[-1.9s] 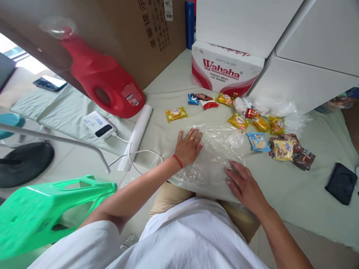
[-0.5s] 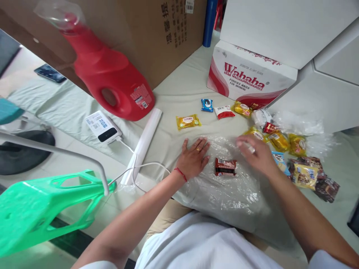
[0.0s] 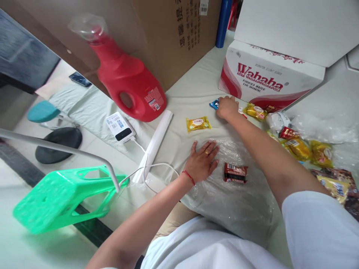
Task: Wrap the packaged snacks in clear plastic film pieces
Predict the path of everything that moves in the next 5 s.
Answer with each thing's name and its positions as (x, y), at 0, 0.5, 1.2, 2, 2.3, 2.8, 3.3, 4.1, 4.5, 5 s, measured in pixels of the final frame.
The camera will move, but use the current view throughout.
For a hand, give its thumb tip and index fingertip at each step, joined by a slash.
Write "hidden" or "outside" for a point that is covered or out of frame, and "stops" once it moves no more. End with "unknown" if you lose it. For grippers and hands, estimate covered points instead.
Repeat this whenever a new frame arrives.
clear plastic film piece: (233, 183) (233, 183) (233, 183) (233, 183) (233, 183) (233, 183) (234, 174) (239, 166) (237, 167) (224, 170)
dark blue snack packet: (215, 105) (254, 156) (237, 164) (239, 176) (236, 170) (237, 174) (237, 174) (237, 174) (240, 172) (227, 172)
right hand: (215, 109)/(219, 102) (274, 153)/(254, 151) (236, 168)/(237, 158) (242, 182)/(235, 162) (239, 178)/(232, 164) (267, 209)/(263, 205) (270, 221)/(264, 217) (246, 149)/(247, 142) (246, 154)/(243, 157) (240, 184)/(224, 173)

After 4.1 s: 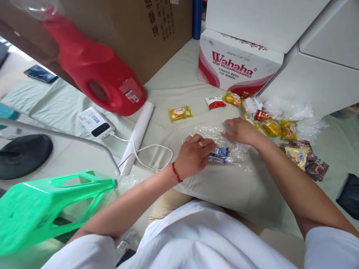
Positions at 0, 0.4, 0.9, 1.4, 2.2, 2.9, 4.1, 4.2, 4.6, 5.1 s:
clear plastic film piece: (222, 149) (221, 150) (209, 155) (207, 153) (218, 154) (226, 161) (318, 147) stops
dark blue snack packet: (219, 154) (222, 154) (210, 155) (211, 154) (219, 154) (226, 161) (318, 147) stops
pink plastic bowl: hidden hidden hidden hidden (219, 61) (219, 61) (187, 59) (185, 58) (186, 81) (250, 103)
bunch of assorted snack packets: hidden hidden hidden hidden (218, 50) (218, 50) (186, 50) (184, 50) (188, 72) (255, 109)
left hand: (206, 150)/(214, 146) (214, 156)/(220, 152) (200, 153)/(206, 155) (196, 152)/(191, 150) (214, 154)/(207, 133) (230, 195)/(239, 196) (189, 77)/(189, 66) (190, 79)/(190, 69) (188, 97)/(187, 95) (214, 97)/(207, 108)
right hand: (226, 132)/(227, 126) (225, 135)/(223, 138) (223, 163)/(208, 156) (220, 168)/(207, 159) (229, 158)/(231, 152) (240, 168)/(233, 165) unknown

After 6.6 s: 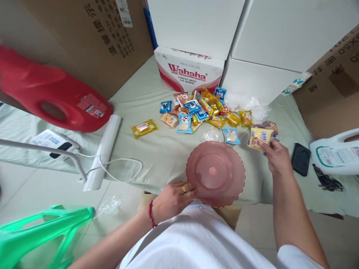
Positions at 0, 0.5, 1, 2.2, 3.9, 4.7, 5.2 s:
clear plastic film piece: (270, 127) (270, 127) (270, 127) (270, 127) hidden (258, 182) hidden
dark blue snack packet: (270, 127) (270, 127) (270, 127) (270, 127) hidden (258, 182) hidden
pink plastic bowl: (215, 173) (214, 166) (214, 165) (214, 165) (214, 166) (250, 179) (264, 155)
pale yellow nut snack packet: (260, 138) (206, 162) (206, 160) (206, 160) (206, 160) (235, 166) hidden
brown nut snack packet: (258, 131) (258, 131) (253, 135) (217, 153) (217, 153) (248, 163) hidden
dark brown snack packet: (269, 145) (269, 145) hidden (269, 144) (215, 175) (242, 188) hidden
left hand: (195, 198)/(199, 198) (193, 191)/(199, 186) (185, 182)/(190, 183) (180, 175)/(185, 175) (197, 169)/(194, 164) (233, 179)/(226, 167) (199, 167)/(196, 170)
right hand: (257, 142)/(257, 139) (216, 157)/(213, 151) (250, 134)/(256, 132) (271, 141)/(275, 147) unknown

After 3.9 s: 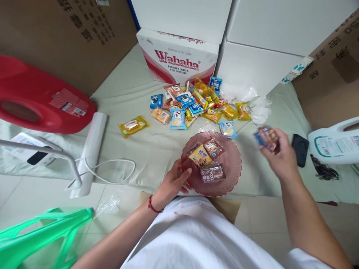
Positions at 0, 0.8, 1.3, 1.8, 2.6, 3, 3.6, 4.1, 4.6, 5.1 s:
pink plastic bowl: (211, 164) (248, 174) (263, 150) (277, 125) stops
pale yellow nut snack packet: (200, 157) (233, 163) hidden hidden (270, 118) stops
brown nut snack packet: (213, 148) (246, 158) hidden hidden hidden hidden hidden hidden hidden hidden
dark brown snack packet: (213, 173) (240, 184) hidden hidden (264, 128) stops
clear plastic film piece: hidden hidden hidden hidden (200, 137) (188, 143) (184, 146) (183, 145) (183, 149) (178, 147)
left hand: (193, 168)/(190, 162) (231, 177)/(223, 163) (194, 166)/(192, 169) (155, 172)/(157, 178) (181, 136)/(181, 141) (176, 137)/(171, 140) (174, 134)/(172, 138) (180, 143)/(176, 141) (182, 155)/(178, 156) (167, 140)/(168, 141)

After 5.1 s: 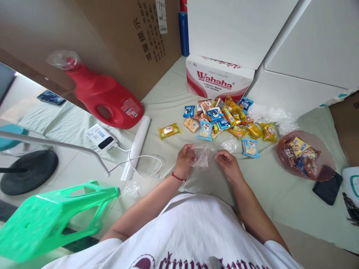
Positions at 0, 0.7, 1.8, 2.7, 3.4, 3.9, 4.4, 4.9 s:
clear plastic film piece: (204, 156) (203, 152) (206, 158) (212, 165) (216, 165) (212, 173) stops
left hand: (197, 149)/(196, 149) (196, 142)/(193, 148) (180, 142)/(176, 144) (174, 171)/(171, 170) (202, 158)/(205, 149) stops
right hand: (215, 156)/(216, 158) (239, 146)/(223, 152) (234, 163)/(235, 166) (248, 172)/(249, 171) (235, 152)/(228, 148) (230, 123)/(224, 118) (223, 163)/(224, 163) (241, 136)/(242, 133)

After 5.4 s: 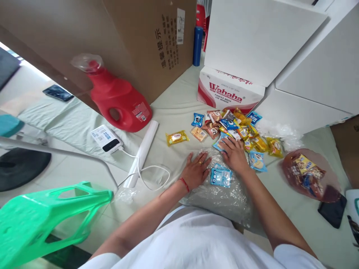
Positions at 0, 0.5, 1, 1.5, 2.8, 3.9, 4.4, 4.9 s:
clear plastic film piece: (222, 187) (222, 187) (222, 187) (222, 187) (222, 187) (224, 184) (222, 174) (222, 174)
white snack packet: hidden hidden (226, 128) (233, 167) (216, 176) (222, 177) stops
left hand: (209, 170)/(212, 159) (210, 170)/(212, 159) (210, 170)/(212, 160) (209, 170)/(212, 159) (204, 170)/(207, 159) (216, 174)/(216, 168) (199, 189)/(199, 174) (193, 161)/(190, 163)
right hand: (222, 150)/(217, 143) (231, 125)/(231, 120) (226, 131)/(229, 131) (239, 161)/(234, 160) (220, 188)/(222, 169) (230, 211)/(222, 209) (235, 168)/(232, 170) (235, 165)/(236, 164)

